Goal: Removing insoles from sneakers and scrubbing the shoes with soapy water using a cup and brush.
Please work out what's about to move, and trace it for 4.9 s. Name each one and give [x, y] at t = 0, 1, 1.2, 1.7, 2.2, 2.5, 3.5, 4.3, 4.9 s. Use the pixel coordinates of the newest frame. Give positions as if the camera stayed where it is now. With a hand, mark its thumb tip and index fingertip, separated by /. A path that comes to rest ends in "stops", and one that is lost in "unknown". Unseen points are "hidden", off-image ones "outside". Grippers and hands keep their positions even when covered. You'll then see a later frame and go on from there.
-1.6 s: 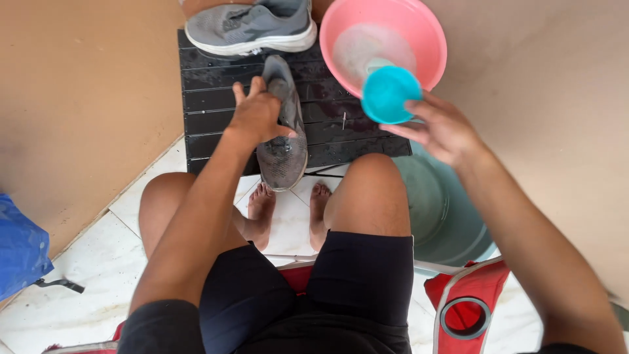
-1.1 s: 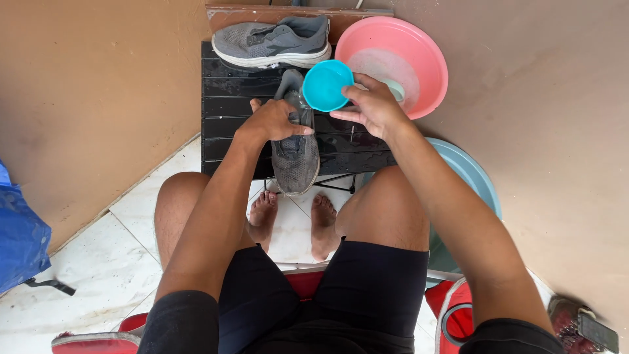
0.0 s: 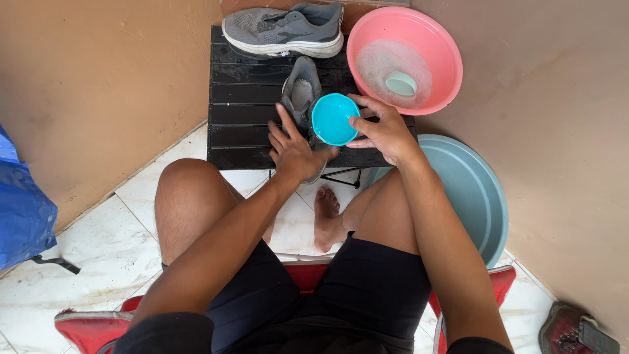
gray sneaker: [302, 110] [310, 119] [308, 119] [307, 117] [288, 121] [288, 121] [292, 123] [302, 126] [297, 130]
small turquoise cup: [335, 119] [345, 98] [344, 96] [332, 82] [452, 130] [418, 211] [469, 171] [332, 71] [339, 60]
left hand: [344, 152]/[278, 107] [325, 152]/[283, 92] [328, 134]/[280, 113] [329, 123]/[289, 100] [340, 140]/[343, 100] [376, 155]/[385, 135] [332, 103]/[335, 78] [302, 93]/[302, 74] [314, 82]/[315, 69]
right hand: [350, 119]/[349, 96] [356, 104]/[365, 75] [353, 105]/[364, 73] [329, 109]/[344, 60] [465, 131]/[469, 113] [419, 208]/[425, 197] [480, 179]/[477, 169] [346, 63]/[349, 62] [350, 51]/[358, 51]

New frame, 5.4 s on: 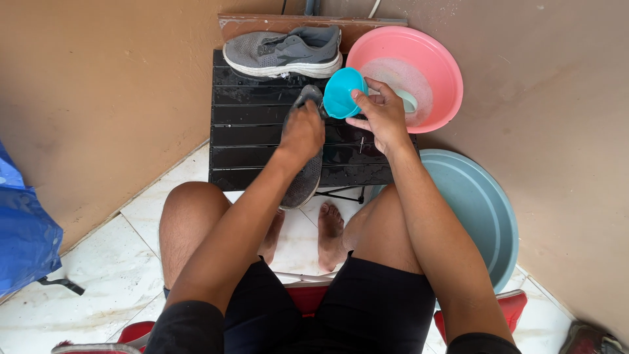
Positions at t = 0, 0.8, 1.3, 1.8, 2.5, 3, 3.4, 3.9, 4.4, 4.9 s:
gray sneaker: [305, 152] [300, 155] [299, 157] [302, 159] [294, 138] [294, 138] [294, 138] [300, 143] stops
small turquoise cup: [345, 93] [332, 103] [308, 123] [316, 114] [452, 217] [414, 255] hidden hidden hidden hidden
mint green scrub brush: [406, 101] [406, 101] [406, 101] [406, 101] [406, 101] [406, 101] [406, 101] [406, 101] [387, 86] [380, 89]
left hand: [321, 122]/[310, 104] [330, 163]/[309, 132] [298, 154]/[304, 119] [307, 135]/[301, 102] [364, 188]/[383, 172] [350, 184]/[382, 176] [347, 159]/[358, 145] [321, 151]/[293, 97] [331, 134]/[303, 93] [321, 118]/[288, 68]
right hand: [353, 87]/[364, 79] [336, 104]/[351, 83] [315, 133]/[320, 94] [319, 138]/[324, 94] [464, 207]/[466, 203] [421, 250]/[425, 250] [444, 217]/[436, 221] [396, 104]/[407, 85] [368, 109]/[388, 94] [366, 90]/[381, 85]

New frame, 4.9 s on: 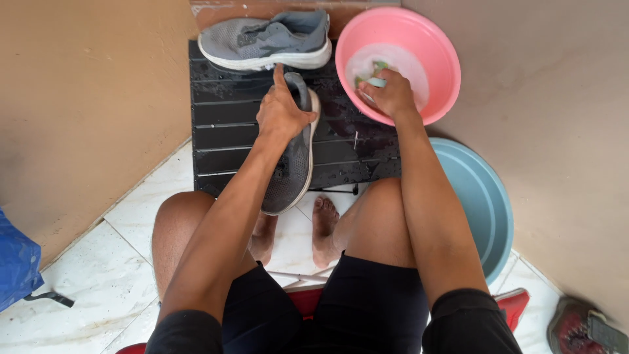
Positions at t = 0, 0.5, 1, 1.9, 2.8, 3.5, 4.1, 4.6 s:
gray sneaker: [295, 146] [281, 109] [247, 113] [280, 131] [268, 135] [266, 127] [295, 115] [286, 115]
mint green scrub brush: [374, 81] [342, 87] [305, 119] [315, 111] [294, 128] [285, 115] [323, 97] [316, 93]
left hand: [314, 117]/[275, 64] [288, 110]/[269, 60] [245, 154]/[208, 73] [291, 167]/[269, 103] [286, 172]/[275, 107] [280, 164]/[266, 102] [295, 151]/[293, 81] [291, 154]/[276, 86]
right hand: [359, 83]/[375, 75] [353, 60]/[353, 78] [297, 110]/[307, 118] [307, 100]/[316, 111] [277, 122]/[294, 127] [266, 112]/[286, 113] [314, 82]/[323, 89] [309, 86]/[313, 91]

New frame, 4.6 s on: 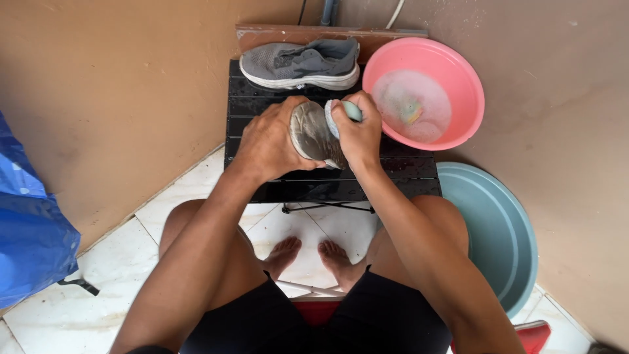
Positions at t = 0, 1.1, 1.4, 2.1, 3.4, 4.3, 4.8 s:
gray sneaker: [313, 133] [320, 150] [326, 148] [328, 148] [297, 130] [306, 144] [297, 136]
mint green scrub brush: [343, 115] [339, 124] [342, 116] [345, 113] [310, 143] [333, 107] [315, 151]
left hand: [315, 168]/[307, 106] [318, 179]/[323, 116] [321, 179]/[326, 117] [322, 180]/[328, 118] [296, 169]/[307, 107] [300, 174]/[315, 114] [292, 174]/[307, 111]
right hand: [337, 109]/[340, 113] [341, 105]/[348, 124] [344, 96]/[354, 121] [352, 93]/[351, 116] [304, 149]/[321, 165] [325, 126]/[340, 137] [297, 182]/[324, 189]

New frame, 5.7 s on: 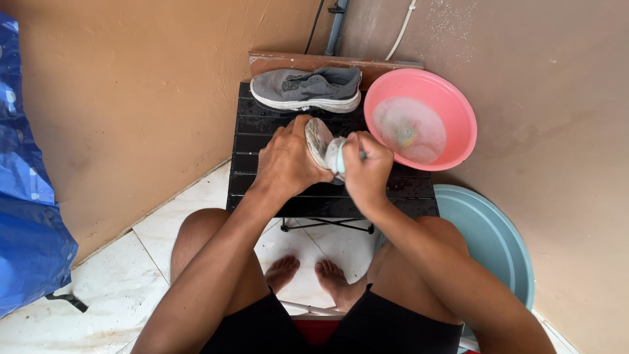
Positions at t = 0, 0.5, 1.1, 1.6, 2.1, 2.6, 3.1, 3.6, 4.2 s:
gray sneaker: [318, 145] [326, 147] [327, 149] [324, 155] [316, 148] [316, 151] [318, 164] [325, 165] [319, 165]
mint green scrub brush: [340, 155] [347, 149] [342, 154] [346, 147] [339, 157] [331, 147] [330, 147] [343, 138] [335, 142]
left hand: [333, 178]/[312, 125] [340, 175]/[313, 125] [337, 183]/[322, 127] [319, 187]/[325, 128] [316, 180]/[313, 122] [313, 183]/[317, 127] [314, 187]/[323, 132] [316, 195]/[327, 138] [306, 195]/[319, 137]
right hand: [353, 134]/[348, 165] [351, 128]/[352, 152] [350, 131]/[356, 160] [350, 133]/[353, 153] [341, 142]/[341, 153] [338, 127]/[339, 156] [336, 119]/[342, 154] [358, 119]/[353, 147] [345, 123]/[344, 148]

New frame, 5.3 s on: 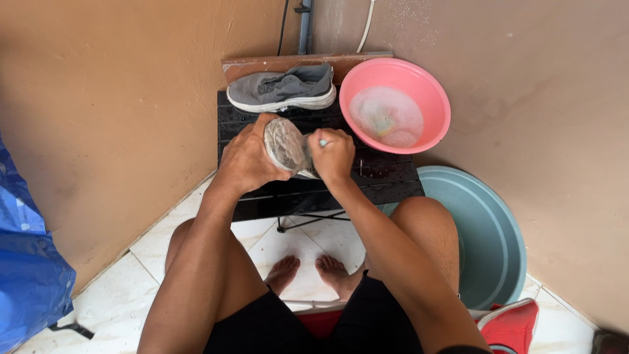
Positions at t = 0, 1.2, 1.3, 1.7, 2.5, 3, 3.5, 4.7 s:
gray sneaker: [287, 147] [284, 149] [278, 147] [285, 150] [283, 142] [281, 148] [304, 160] hidden
mint green scrub brush: [316, 146] [313, 146] [307, 153] [308, 148] [306, 150] [287, 145] [304, 125] [291, 146]
left hand: [291, 177]/[280, 120] [283, 178]/[277, 123] [280, 177]/[275, 121] [287, 178]/[281, 123] [295, 173]/[279, 117] [294, 185]/[293, 128] [299, 187]/[301, 134] [295, 187]/[300, 147]
right hand: [318, 131]/[323, 151] [309, 133]/[319, 150] [301, 146]/[314, 161] [311, 130]/[322, 151] [310, 136]/[312, 158] [282, 143]/[297, 161] [300, 115]/[315, 129] [299, 157]/[318, 172]

